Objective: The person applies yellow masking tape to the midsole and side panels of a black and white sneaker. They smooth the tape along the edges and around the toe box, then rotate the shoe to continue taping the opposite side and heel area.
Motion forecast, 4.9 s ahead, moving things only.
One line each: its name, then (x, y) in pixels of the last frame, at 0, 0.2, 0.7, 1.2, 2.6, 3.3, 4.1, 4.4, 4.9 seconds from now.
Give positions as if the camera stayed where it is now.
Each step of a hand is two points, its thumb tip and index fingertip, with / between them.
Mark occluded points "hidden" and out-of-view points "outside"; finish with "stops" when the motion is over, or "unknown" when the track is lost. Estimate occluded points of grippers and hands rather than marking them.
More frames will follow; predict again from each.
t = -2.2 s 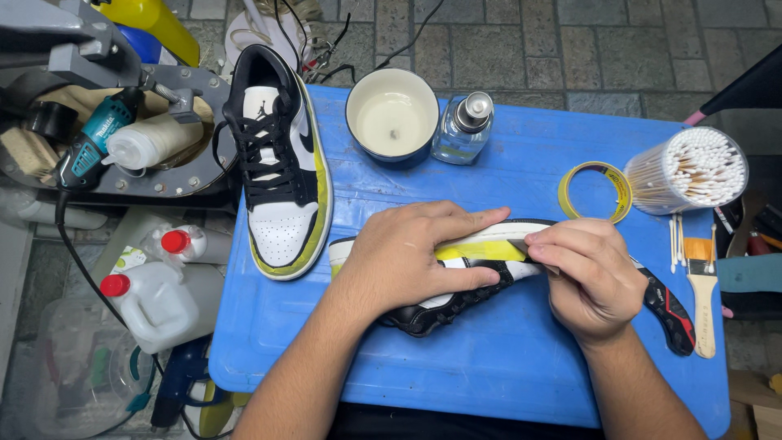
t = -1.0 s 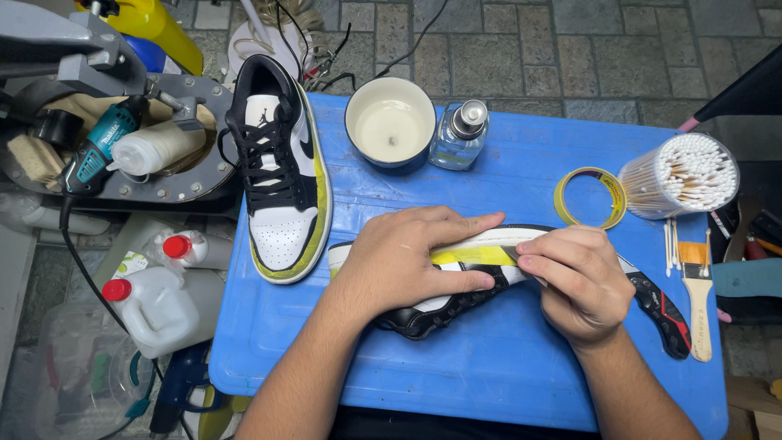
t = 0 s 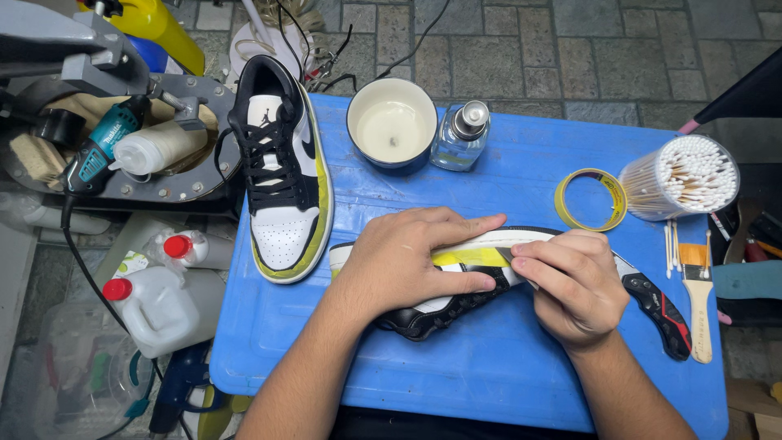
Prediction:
small metal blade: (505, 254) (504, 254) (498, 255) (493, 256) (502, 257) (505, 257) (556, 251) (566, 257) (547, 257)
right hand: (526, 266)/(520, 256) (528, 269)/(519, 258) (517, 271)/(509, 260) (513, 270)/(504, 260) (520, 266)/(515, 259) (522, 260)/(518, 258) (571, 257)/(587, 254) (572, 268)/(588, 261) (562, 279)/(566, 262)

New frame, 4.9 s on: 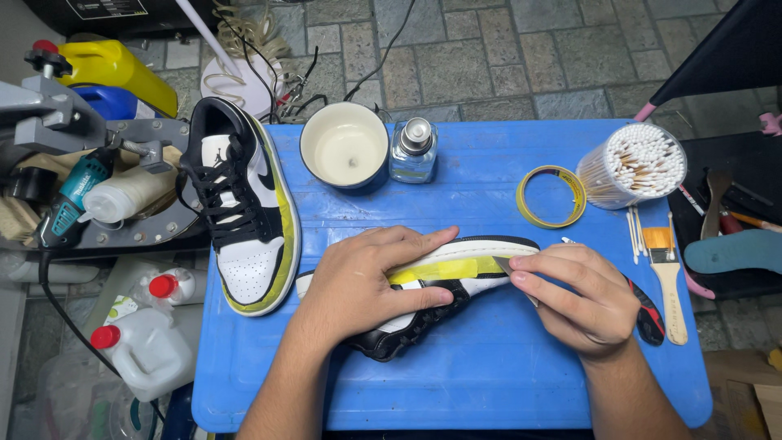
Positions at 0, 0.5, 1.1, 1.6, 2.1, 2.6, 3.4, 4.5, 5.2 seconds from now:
black and white sneaker with yellow tape: (415, 291) (417, 291) (417, 291) (416, 290) (420, 319) (440, 308) (494, 308) (460, 252) (451, 255)
small metal blade: (503, 263) (508, 262) (515, 260) (532, 254) (505, 278) (518, 236) (538, 249) (462, 253) (451, 260)
left hand: (450, 301)/(453, 233) (451, 300)/(454, 233) (451, 301)/(453, 232) (450, 302)/(441, 216) (404, 328)/(383, 249) (423, 377)/(380, 313) (450, 345)/(471, 296) (435, 284)/(428, 226) (438, 290)/(432, 232)
right hand: (522, 282)/(519, 267) (527, 279)/(526, 265) (529, 276)/(536, 267) (547, 263)/(563, 260) (515, 282)/(532, 280) (529, 246)/(542, 244) (552, 249)/(553, 244) (478, 252)/(478, 243) (465, 260)/(467, 251)

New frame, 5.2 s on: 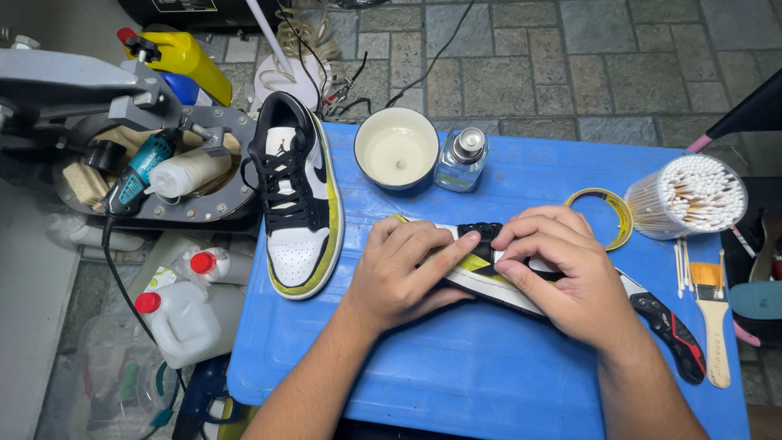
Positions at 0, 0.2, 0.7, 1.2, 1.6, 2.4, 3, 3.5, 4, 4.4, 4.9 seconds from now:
small metal blade: (487, 269) (486, 270) (483, 273) (482, 276) (480, 272) (486, 274) (492, 276) (496, 277) stops
right hand: (502, 270)/(505, 262) (500, 271)/(504, 262) (495, 276)/(501, 264) (495, 282)/(503, 274) (497, 276)/(505, 269) (499, 279)/(506, 268) (504, 283)/(511, 275) (507, 283)/(516, 277) stops

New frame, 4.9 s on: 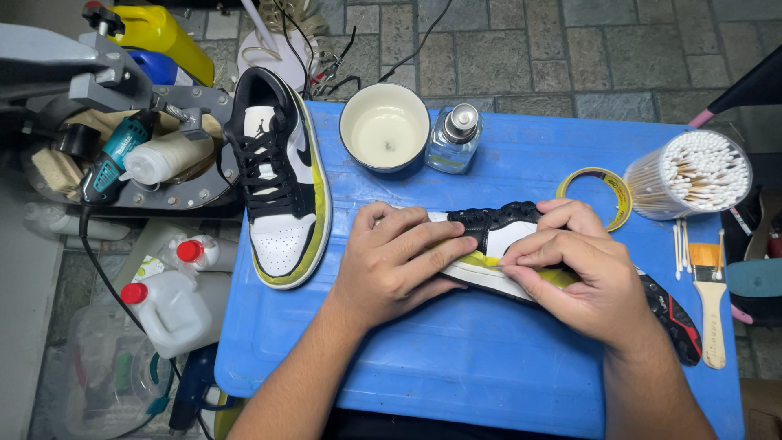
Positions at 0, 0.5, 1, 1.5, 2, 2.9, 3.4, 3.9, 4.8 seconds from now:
small metal blade: (499, 265) (503, 269) (516, 271) (511, 271) (505, 270) (509, 271) (509, 265) stops
left hand: (462, 285)/(471, 238) (479, 291)/(467, 244) (479, 288)/(466, 245) stops
right hand: (510, 271)/(522, 268) (515, 276)/(531, 273) (525, 282)/(538, 276) (520, 280)/(534, 273) (516, 279)/(530, 274) (518, 279)/(532, 274) (520, 271)/(538, 273) stops

